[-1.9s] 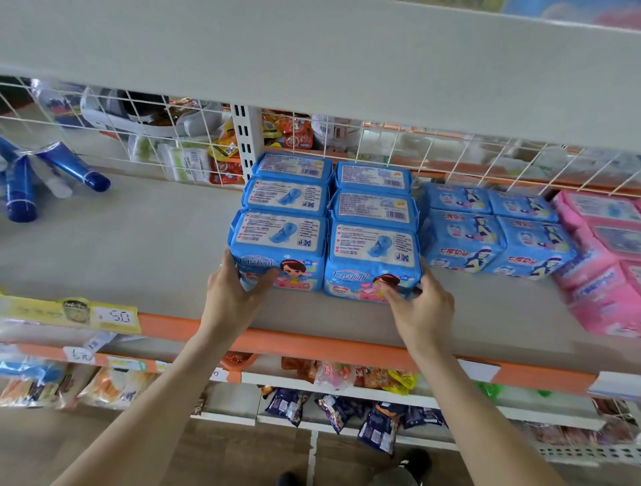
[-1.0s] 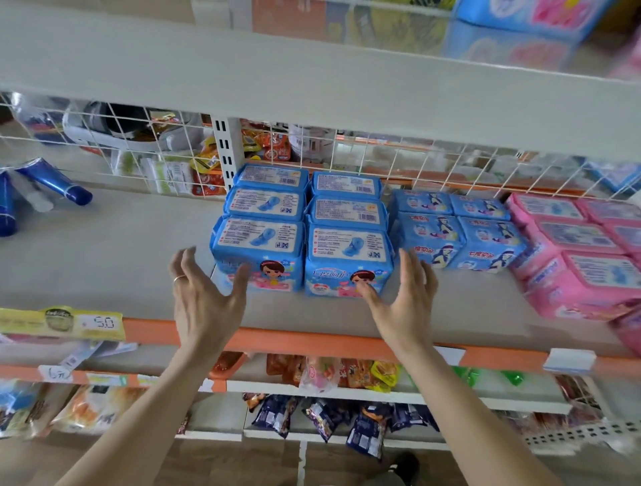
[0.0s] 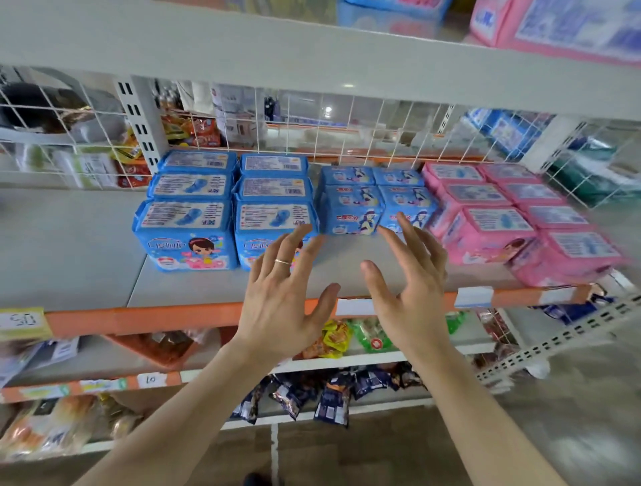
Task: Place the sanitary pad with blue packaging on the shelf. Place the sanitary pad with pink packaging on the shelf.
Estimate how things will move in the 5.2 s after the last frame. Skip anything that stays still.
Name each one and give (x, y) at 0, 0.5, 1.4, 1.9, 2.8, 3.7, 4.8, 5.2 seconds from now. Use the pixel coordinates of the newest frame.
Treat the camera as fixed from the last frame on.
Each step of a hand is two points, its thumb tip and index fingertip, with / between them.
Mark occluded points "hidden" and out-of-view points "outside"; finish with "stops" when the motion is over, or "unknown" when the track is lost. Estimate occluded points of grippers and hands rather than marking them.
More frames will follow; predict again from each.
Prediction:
pink sanitary pad pack: (561, 25) (561, 25) (547, 25) outside (607, 285) (511, 301) (507, 265) (520, 264)
left hand: (334, 283)/(319, 240) (461, 305)/(439, 254) outside outside outside (518, 280)/(487, 285) (512, 284)/(491, 251) (516, 285)/(502, 256)
right hand: (366, 259)/(379, 227) (504, 259)/(495, 226) outside outside outside (604, 290)/(595, 281) (545, 279)/(561, 256) (552, 277)/(563, 265)

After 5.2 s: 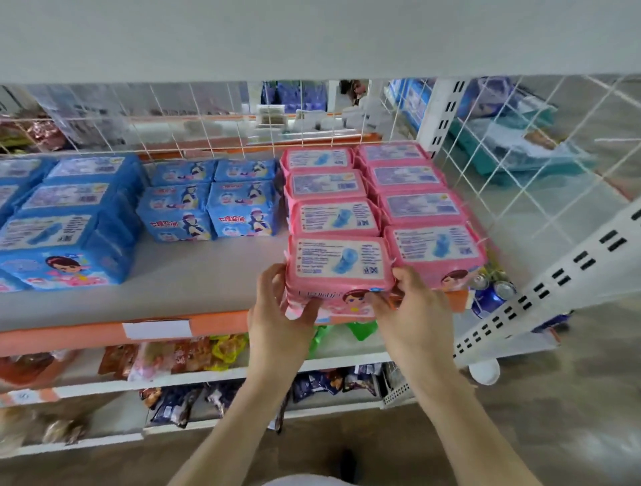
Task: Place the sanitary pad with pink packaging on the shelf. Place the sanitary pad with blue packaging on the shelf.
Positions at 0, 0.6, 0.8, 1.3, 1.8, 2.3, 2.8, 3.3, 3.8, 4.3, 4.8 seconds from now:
pink sanitary pad pack: (339, 273) (338, 260) (337, 259) (335, 261) (342, 264) stops
left hand: (319, 301)/(290, 267) (325, 294)/(287, 257) (326, 290)/(285, 257) (328, 297)/(288, 262) (369, 296)/(352, 239) (367, 278)/(350, 239) (365, 279)/(357, 240) (370, 292)/(356, 242) (335, 286)/(308, 241) (267, 252)/(249, 183) outside
right hand: (363, 290)/(383, 273) (360, 273)/(381, 261) (364, 269)/(381, 258) (366, 277)/(381, 258) (384, 295)/(425, 229) (397, 281)/(411, 224) (412, 279)/(420, 221) (394, 282)/(410, 221) (370, 275)/(384, 224) (296, 227)/(350, 144) unknown

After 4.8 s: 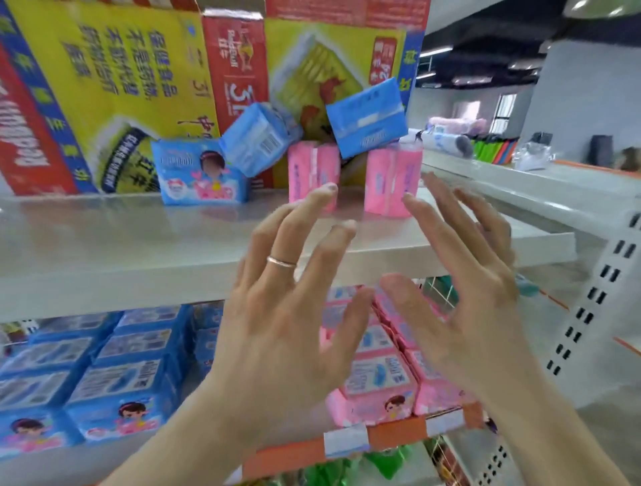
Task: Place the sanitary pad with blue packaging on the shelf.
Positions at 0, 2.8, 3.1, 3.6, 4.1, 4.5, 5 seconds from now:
blue sanitary pad pack: (367, 117) hidden hidden outside outside outside outside

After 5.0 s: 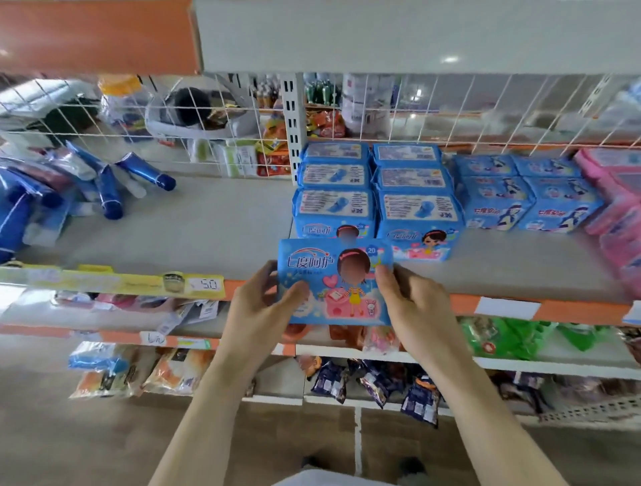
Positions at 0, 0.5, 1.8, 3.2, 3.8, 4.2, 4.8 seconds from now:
blue sanitary pad pack: (335, 282) (327, 267) (329, 244) (335, 251) stops
left hand: (303, 283)/(302, 269) (299, 269)/(295, 257) (303, 266)/(290, 234) (348, 273)/(337, 212) (330, 269)/(339, 210) (357, 258)/(344, 198) (525, 278)/(471, 218)
right hand: (380, 264)/(380, 302) (354, 261)/(358, 275) (348, 258)/(358, 243) (351, 265)/(400, 209) (354, 267)/(393, 210) (387, 247)/(416, 201) (592, 282)/(605, 202)

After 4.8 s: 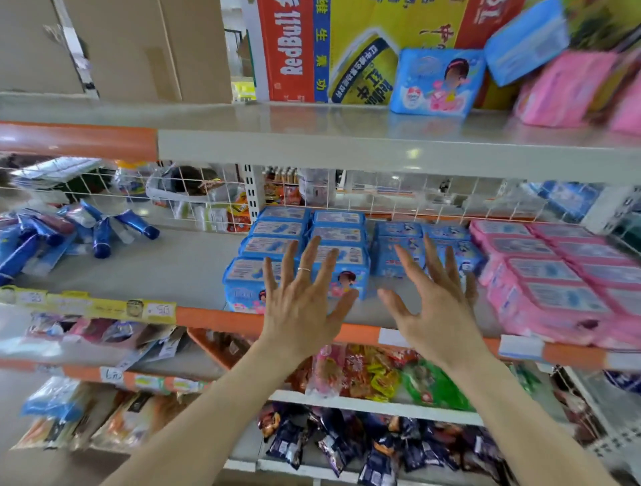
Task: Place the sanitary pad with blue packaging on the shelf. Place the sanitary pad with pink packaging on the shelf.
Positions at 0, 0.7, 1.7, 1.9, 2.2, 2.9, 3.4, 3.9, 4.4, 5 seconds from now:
pink sanitary pad pack: (629, 107) (629, 107) (629, 107) (629, 107) (629, 107) (629, 107) (629, 107) outside outside outside
left hand: (354, 289)/(333, 253) (448, 324)/(419, 280) (453, 282)/(433, 252) (462, 292)/(441, 262) (527, 294)/(503, 260) outside outside outside outside outside
right hand: (382, 288)/(398, 242) (497, 313)/(514, 267) (500, 286)/(520, 242) (509, 294)/(528, 252) (554, 293)/(571, 251) outside outside outside outside outside

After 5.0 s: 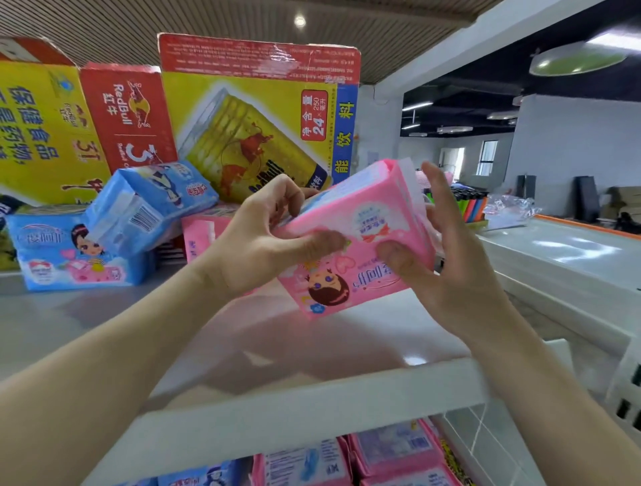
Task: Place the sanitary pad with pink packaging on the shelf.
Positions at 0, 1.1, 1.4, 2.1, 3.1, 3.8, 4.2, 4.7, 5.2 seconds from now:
pink sanitary pad pack: (356, 240) (363, 215) (356, 227) (288, 278) outside outside outside outside outside
left hand: (337, 242)/(296, 220) (334, 219)/(331, 198) (339, 232)/(336, 211) (184, 327)/(197, 256) unknown
right hand: (380, 244)/(422, 161) (412, 212)/(406, 203) (406, 216)/(395, 208) (322, 299)/(357, 205) unknown

